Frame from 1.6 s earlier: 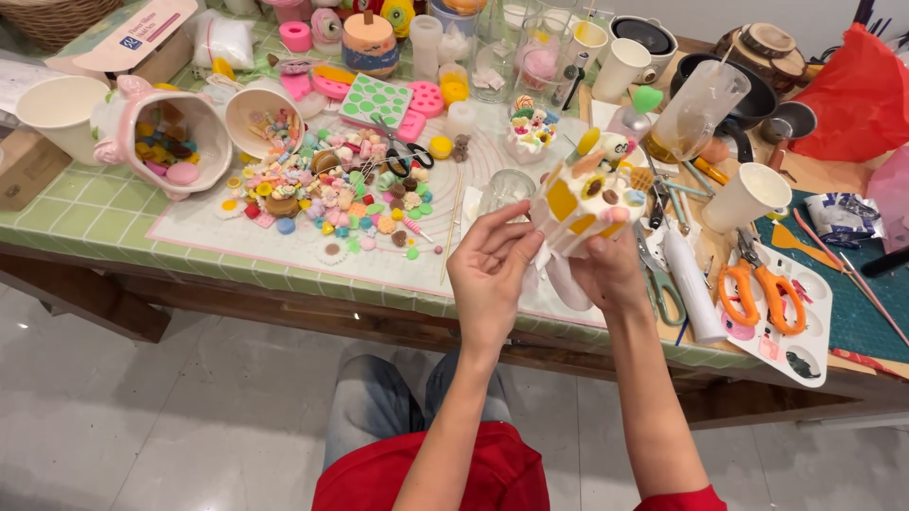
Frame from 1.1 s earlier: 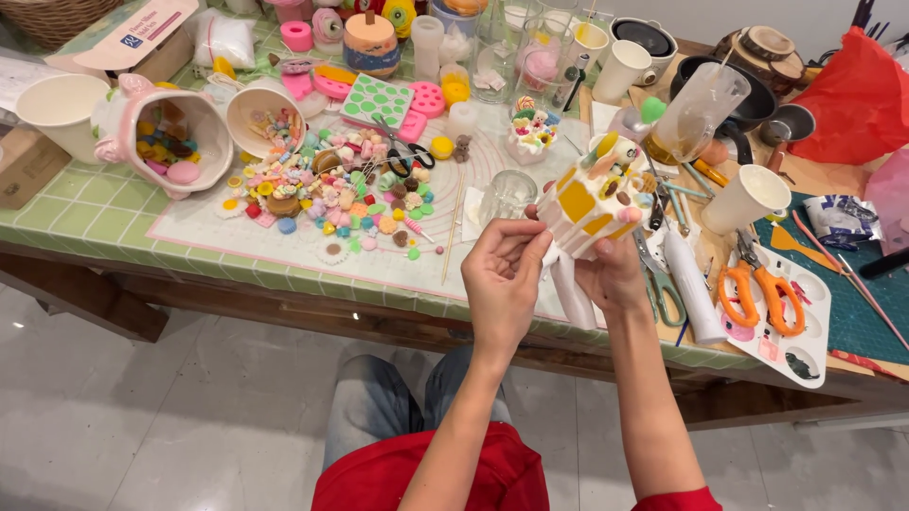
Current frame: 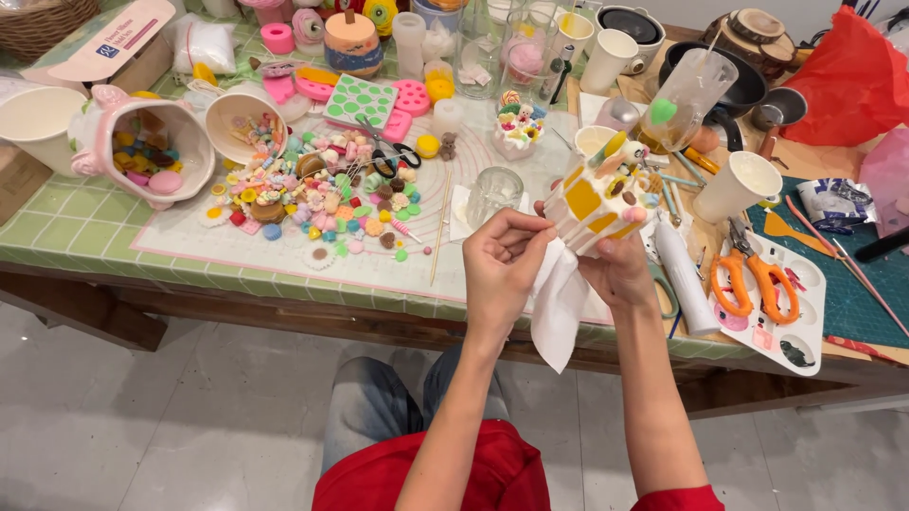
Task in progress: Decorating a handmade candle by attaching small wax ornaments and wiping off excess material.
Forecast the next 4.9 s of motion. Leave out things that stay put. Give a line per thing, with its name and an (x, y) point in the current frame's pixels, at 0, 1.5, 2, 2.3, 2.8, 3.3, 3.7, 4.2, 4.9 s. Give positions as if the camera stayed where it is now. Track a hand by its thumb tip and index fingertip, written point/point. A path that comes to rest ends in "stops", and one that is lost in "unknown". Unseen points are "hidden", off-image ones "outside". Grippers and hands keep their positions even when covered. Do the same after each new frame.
yellow and white decorated cake candle: (596, 206) (598, 222) (606, 210) (613, 209) (638, 211) (666, 206) (697, 186) (665, 188) (625, 181)
white tissue: (555, 298) (537, 255) (567, 264) (562, 259) (590, 257) (606, 228) (618, 217) (587, 193) (576, 218)
left hand: (549, 230)/(546, 226) (518, 219)/(512, 218) (548, 214)/(542, 211) (542, 206)/(540, 198) (588, 205)/(581, 198) (615, 209)/(607, 204) (623, 195)/(615, 187) (602, 192)/(601, 182) (564, 202)/(568, 188)
right hand: (599, 244)/(578, 175) (638, 244)/(575, 190) (637, 237)/(588, 186) (643, 234)/(602, 185) (665, 232)/(626, 186) (699, 226)/(649, 182) (746, 205)/(665, 166) (721, 204)/(629, 164) (672, 198)/(605, 161)

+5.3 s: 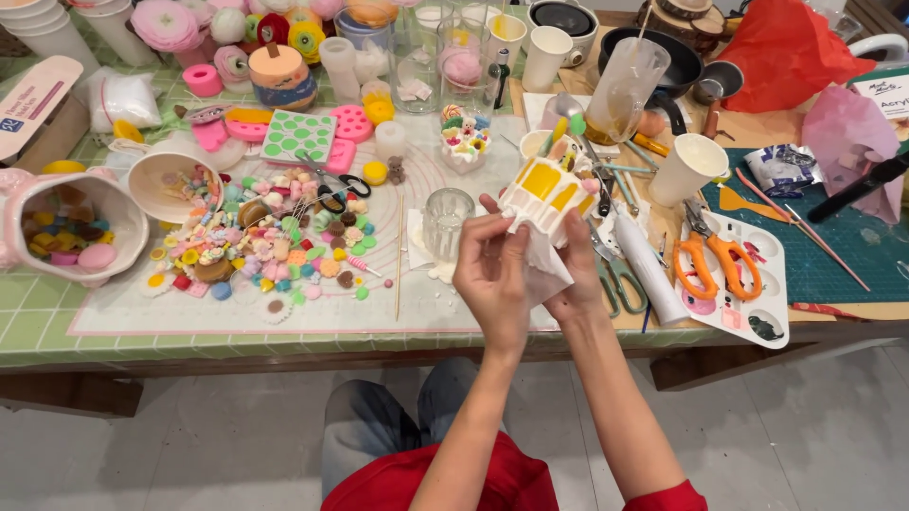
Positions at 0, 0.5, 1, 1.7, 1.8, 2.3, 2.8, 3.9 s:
yellow and white decorated cake candle: (547, 194) (542, 198) (526, 212) (473, 204) (463, 198) (475, 198) (479, 207) (473, 200)
white tissue: (543, 267) (540, 279) (532, 299) (543, 287) (551, 281) (488, 270) (512, 262) (519, 257)
left hand: (517, 229)/(510, 225) (512, 236)/(504, 240) (489, 239)/(456, 216) (456, 202)/(476, 191) (446, 196)/(467, 183) (456, 201)/(472, 189) (466, 220)/(479, 196) (476, 216)/(473, 187)
right hand: (580, 209)/(519, 183) (576, 211)/(512, 191) (543, 221)/(512, 218) (562, 202)/(538, 190) (588, 214)/(566, 188) (489, 253)/(505, 240) (527, 225)/(539, 227) (521, 223)/(525, 210)

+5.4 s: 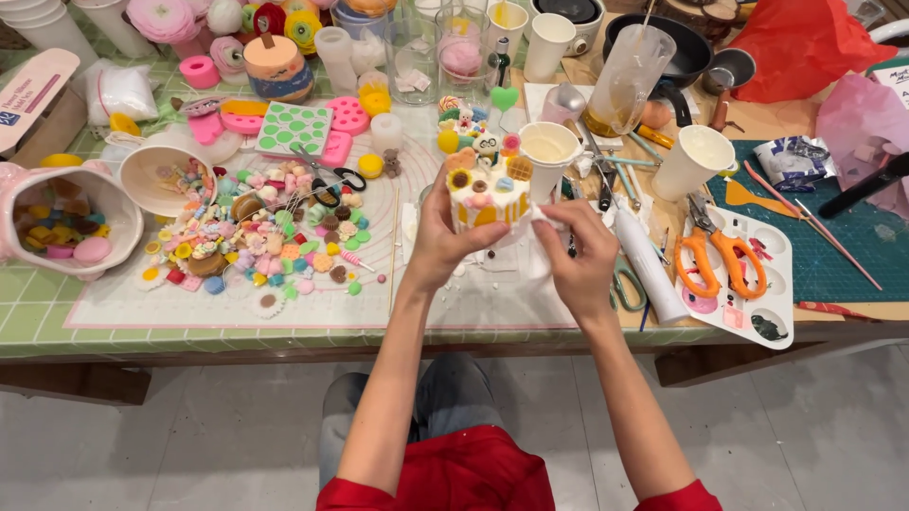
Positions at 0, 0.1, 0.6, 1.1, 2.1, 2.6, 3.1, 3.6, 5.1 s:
yellow and white decorated cake candle: (489, 190) (479, 188) (464, 187) (459, 185) (462, 196) (457, 193) (463, 188) (453, 188) (444, 206)
white tissue: (541, 248) (551, 253) (529, 232) (509, 244) (509, 254) (510, 251) (517, 247) (513, 235) (496, 270)
left hand: (500, 227)/(480, 159) (490, 224)/(475, 160) (438, 208)/(484, 151) (421, 202)/(480, 149) (435, 216)/(484, 162) (420, 210)/(476, 161) (439, 207)/(472, 155) (418, 200)/(471, 159) (399, 217)/(474, 156)
right hand: (541, 223)/(546, 209) (564, 213)/(567, 194) (540, 205)/(546, 182) (516, 217)/(529, 196) (515, 222)/(516, 205) (516, 209)/(517, 191) (515, 212)/(512, 193) (526, 201)/(529, 184) (505, 234)/(510, 219)

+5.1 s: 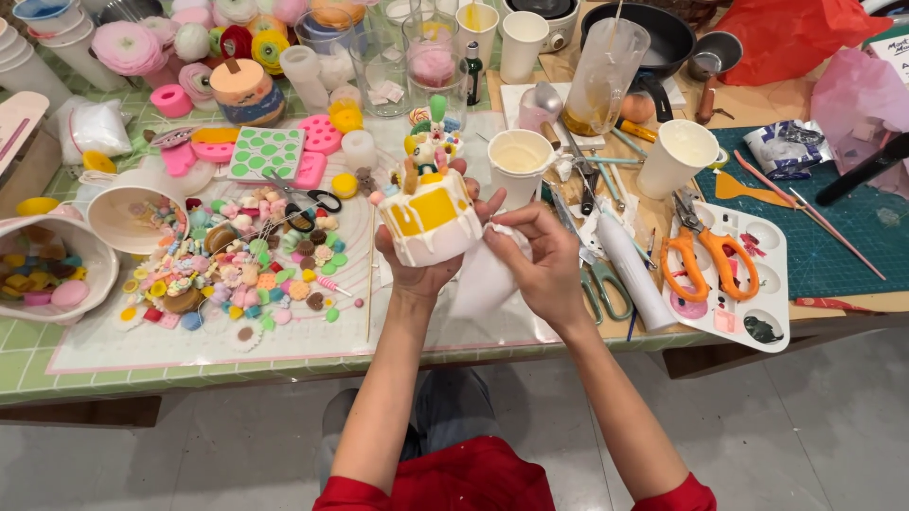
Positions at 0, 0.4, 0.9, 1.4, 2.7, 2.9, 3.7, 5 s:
yellow and white decorated cake candle: (428, 214) (422, 221) (478, 206) (504, 202) (448, 190) (451, 195) (454, 203) (458, 196)
white tissue: (486, 277) (483, 279) (524, 272) (548, 250) (493, 245) (494, 246) (492, 256) (497, 248)
left hand: (380, 230)/(456, 161) (368, 241)/(449, 167) (464, 236)/(475, 185) (501, 247)/(483, 158) (466, 222)/(455, 175) (472, 227)/(459, 176) (471, 243)/(464, 182) (472, 240)/(468, 186)
right hand: (493, 238)/(497, 223) (485, 238)/(490, 225) (509, 244)/(482, 247) (532, 226)/(500, 226) (509, 240)/(513, 219) (509, 234)/(511, 213) (509, 239)/(506, 231) (516, 239)/(515, 232)

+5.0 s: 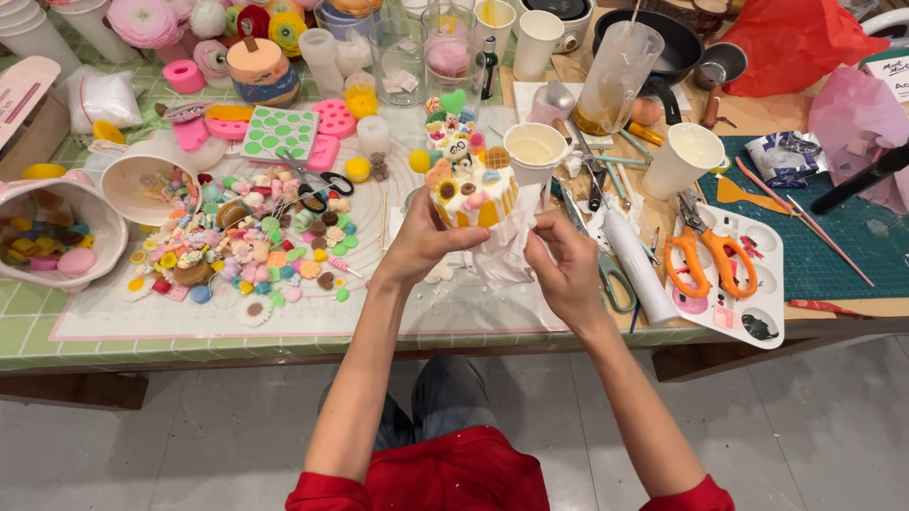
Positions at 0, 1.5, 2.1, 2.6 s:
right hand: (527, 237)/(526, 230) (533, 220)/(532, 205) (528, 225)/(527, 223) (535, 221)/(537, 218)

